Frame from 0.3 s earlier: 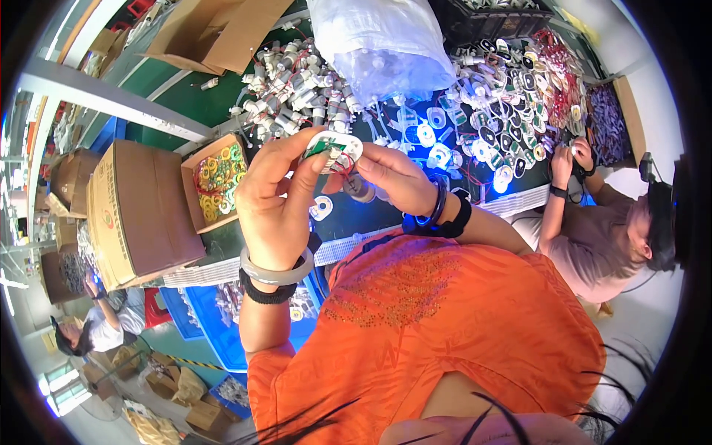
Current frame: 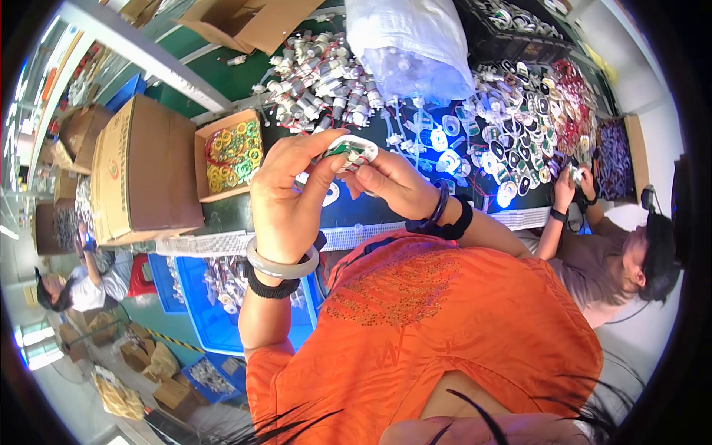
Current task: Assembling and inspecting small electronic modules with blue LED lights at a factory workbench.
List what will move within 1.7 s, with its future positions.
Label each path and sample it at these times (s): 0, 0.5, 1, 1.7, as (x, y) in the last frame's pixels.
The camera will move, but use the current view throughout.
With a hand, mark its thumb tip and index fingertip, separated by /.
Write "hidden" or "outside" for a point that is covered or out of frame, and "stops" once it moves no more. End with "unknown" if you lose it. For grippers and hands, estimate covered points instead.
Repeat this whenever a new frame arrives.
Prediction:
white module with green circuit board and wired motor: (350, 150) (302, 209) (269, 262) (238, 317)
left hand: (339, 162)/(339, 136) (289, 226)/(282, 206) (279, 257)/(282, 234) (241, 314)/(239, 312)
right hand: (358, 172)/(332, 155) (316, 223)/(296, 225) (285, 269)/(270, 263) (350, 212)/(346, 210)

